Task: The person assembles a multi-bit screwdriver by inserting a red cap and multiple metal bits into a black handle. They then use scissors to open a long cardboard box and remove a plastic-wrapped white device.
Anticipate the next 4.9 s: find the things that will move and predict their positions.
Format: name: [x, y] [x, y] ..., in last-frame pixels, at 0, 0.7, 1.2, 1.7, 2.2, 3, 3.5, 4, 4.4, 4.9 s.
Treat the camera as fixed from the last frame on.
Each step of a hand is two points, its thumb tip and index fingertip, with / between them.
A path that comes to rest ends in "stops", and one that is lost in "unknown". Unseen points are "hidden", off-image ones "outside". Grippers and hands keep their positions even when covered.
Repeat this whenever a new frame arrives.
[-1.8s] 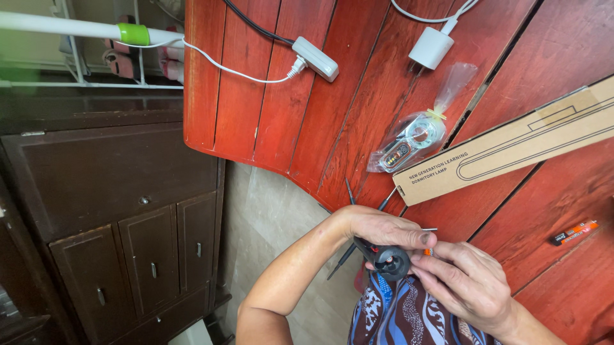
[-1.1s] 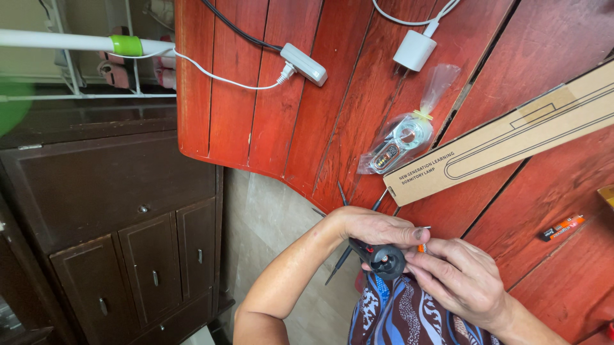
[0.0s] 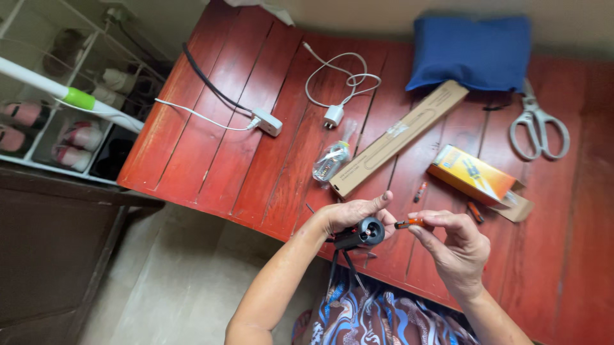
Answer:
black multi-bit screwdriver: [359, 235] [406, 261] [420, 272] [413, 275] [420, 275] [437, 253] [456, 248] [455, 225] [459, 221] [467, 236]
orange and black battery: [411, 223] [479, 242] [443, 277] [435, 277] [427, 277] [443, 253] [459, 249] [456, 225] [461, 221] [468, 236]
orange and black battery: [475, 212] [475, 212] [475, 212] [475, 212] [475, 212] [475, 212] [522, 199] [508, 218] [479, 209] [479, 232]
left hand: [389, 192]/[386, 235] [433, 211]/[429, 255] [444, 220]/[446, 262] [430, 228]/[467, 255] [401, 232]/[440, 257] [433, 204]/[453, 240] [452, 204]/[461, 242] [449, 180]/[461, 224] [453, 177]/[465, 219] [456, 198]/[472, 229]
right hand: [415, 231]/[428, 219] [479, 250]/[486, 227] [463, 290]/[450, 275] [429, 298]/[429, 257] [441, 316]/[441, 307] [529, 222]/[534, 216] [519, 210]/[522, 200] [502, 234]/[503, 220] [502, 246]/[493, 220] [487, 259]/[488, 241]

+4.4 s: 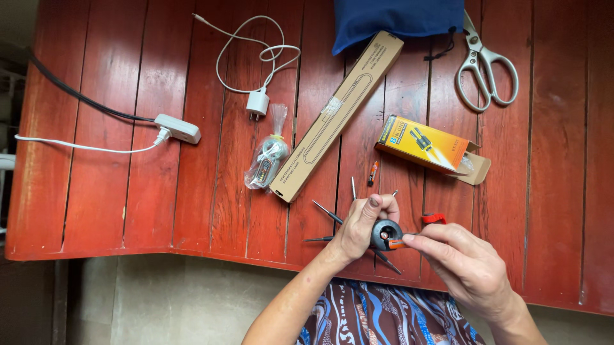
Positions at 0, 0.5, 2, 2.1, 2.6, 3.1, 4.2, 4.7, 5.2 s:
black multi-bit screwdriver: [383, 235] [391, 253] [381, 263] [380, 264] [378, 259] [379, 255] [375, 253] [375, 249] [372, 241]
red cap with spring: [434, 219] [434, 219] [434, 219] [434, 219] [434, 219] [434, 219] [395, 248] [391, 246] [392, 239]
orange and black battery: [385, 235] [392, 253] [383, 263] [382, 265] [380, 260] [380, 255] hidden hidden hidden
orange and black battery: [396, 243] [399, 266] [388, 271] [387, 273] [385, 266] [389, 261] hidden hidden hidden
left hand: [371, 196]/[388, 227] [376, 223]/[395, 238] [355, 251]/[389, 244] [356, 254]/[388, 245] [351, 242]/[384, 242] [349, 239]/[391, 242] [352, 240]/[390, 239] [369, 236]/[386, 236] [378, 244]/[384, 224]
right hand: [422, 256]/[411, 236] [410, 275]/[409, 263] [393, 290]/[393, 274] [394, 291]/[394, 277] [398, 291]/[394, 274] [441, 224]/[444, 213] [398, 264]/[406, 260] [396, 259]/[401, 244] [402, 249]/[400, 232]

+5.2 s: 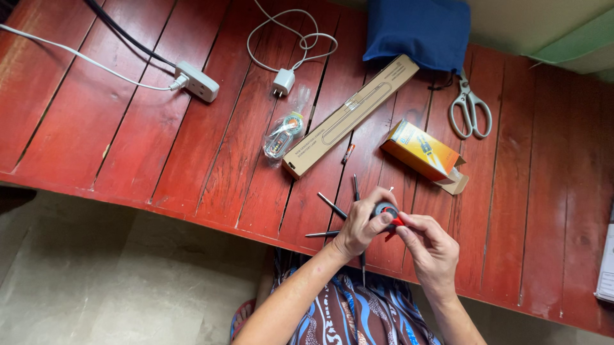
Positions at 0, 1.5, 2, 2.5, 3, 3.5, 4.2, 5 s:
black multi-bit screwdriver: [381, 217] [364, 225] [371, 224] [375, 225] [382, 214] [393, 208] [394, 204] [398, 205]
red cap with spring: [394, 220] [366, 229] [381, 224] [384, 223] [396, 221] [410, 204] [411, 201] [403, 211]
left hand: [390, 216]/[391, 206] [349, 214]/[365, 221] [361, 218]/[371, 224] [379, 231]/[380, 226] [396, 217]/[389, 209] [383, 179]/[399, 195] [382, 168]/[403, 190] [392, 199]/[407, 199]
right hand: [402, 231]/[403, 216] [373, 250]/[382, 237] [379, 243]/[390, 235] [383, 247]/[391, 234] [381, 239]/[396, 230] [401, 222]/[410, 192] [405, 221]/[413, 197] [403, 229]/[413, 218]

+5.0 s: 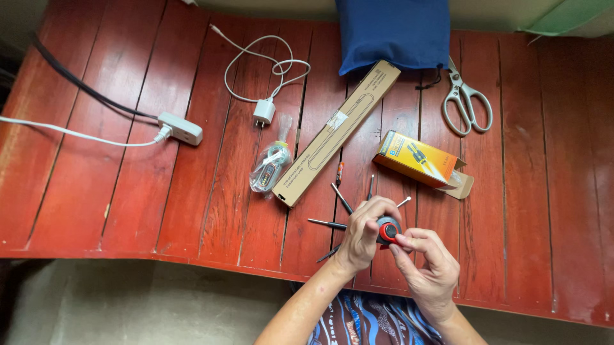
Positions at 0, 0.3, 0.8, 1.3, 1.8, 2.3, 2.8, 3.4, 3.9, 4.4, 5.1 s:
black multi-bit screwdriver: [381, 229] [381, 230] [409, 248] [413, 260] [420, 266] [419, 262] [411, 260] [399, 252] [389, 266] [400, 262] [416, 208]
red cap with spring: [389, 233] [401, 230] [439, 241] [438, 249] [448, 255] [441, 235] [436, 233] [422, 222] [419, 216] hidden hidden
left hand: [368, 227]/[394, 217] [379, 244]/[384, 212] [408, 254]/[407, 228] [411, 269]/[408, 244] [409, 270]/[411, 249] [434, 275]/[415, 244] [414, 265]/[422, 252] [403, 258]/[400, 234] [403, 268]/[392, 247] [396, 265]/[410, 244] [426, 223]/[451, 209]
right hand: [394, 248]/[402, 237] [403, 246]/[410, 232] [444, 263]/[450, 256] [446, 278]/[447, 269] [453, 283]/[456, 274] [441, 270]/[459, 247] [434, 260]/[443, 246] [423, 249]/[427, 235] [422, 229]/[428, 223] [444, 251]/[425, 233] [449, 213]/[436, 207]

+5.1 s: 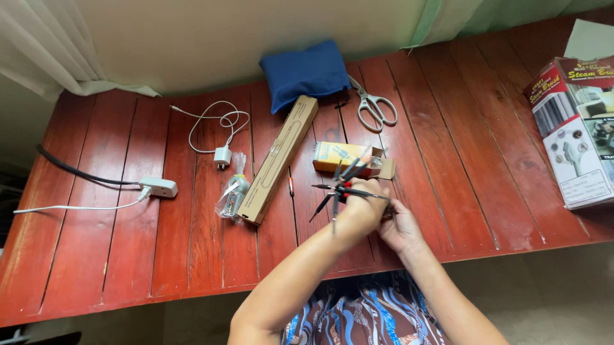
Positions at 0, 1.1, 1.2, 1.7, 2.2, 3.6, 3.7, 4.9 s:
black multi-bit screwdriver: [357, 196] [323, 253] [322, 251] [321, 243] [313, 225] [312, 230] stops
red cap with spring: hidden [350, 216] [350, 216] [350, 216] [350, 216] [339, 202] [339, 202] [347, 195]
orange and black battery: hidden [360, 227] [360, 230] hidden hidden hidden hidden [339, 204]
left hand: [368, 205]/[383, 188] [337, 252]/[322, 235] [336, 250]/[320, 232] [336, 245]/[319, 222] [328, 230]/[308, 202] [330, 232]/[313, 213] stops
right hand: [390, 195]/[379, 193] [363, 214]/[356, 208] [359, 215]/[352, 211] [370, 203]/[371, 200] [360, 204]/[359, 200] [337, 206]/[337, 195] [339, 202]/[338, 191] [345, 206]/[346, 197]

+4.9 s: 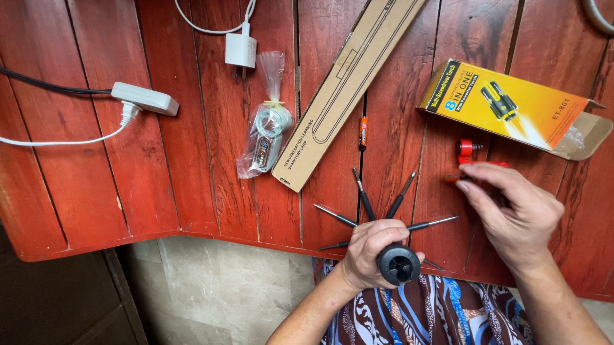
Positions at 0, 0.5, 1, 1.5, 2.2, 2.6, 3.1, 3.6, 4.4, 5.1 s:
black multi-bit screwdriver: [395, 259] [398, 256] [404, 263] [404, 292] [408, 307] [418, 299] [427, 301] [423, 305] [416, 317] [416, 326]
red cap with spring: [472, 153] [472, 153] [472, 153] [472, 153] [490, 142] [474, 180] [495, 258] [460, 263] [452, 266] [453, 266]
orange and black battery: [455, 178] [423, 289] [412, 286] [416, 304] [426, 306] [432, 308] [444, 308] hidden hidden hidden
left hand: [427, 256]/[402, 230] [426, 252]/[403, 228] [431, 271]/[407, 240] [420, 322]/[412, 267] [416, 319]/[421, 294] [450, 313]/[429, 289] [449, 307]/[434, 294] [438, 299]/[421, 310] [436, 309]/outside [437, 314]/outside
right hand: [466, 184]/[476, 172] [430, 302]/[453, 292] [432, 313]/[432, 293] [411, 212]/[393, 196] [485, 198]/[504, 189] [476, 234]/[488, 225] [498, 315]/[495, 289] [452, 314]/[470, 306] [451, 313]/[461, 317] [449, 319]/[465, 315]

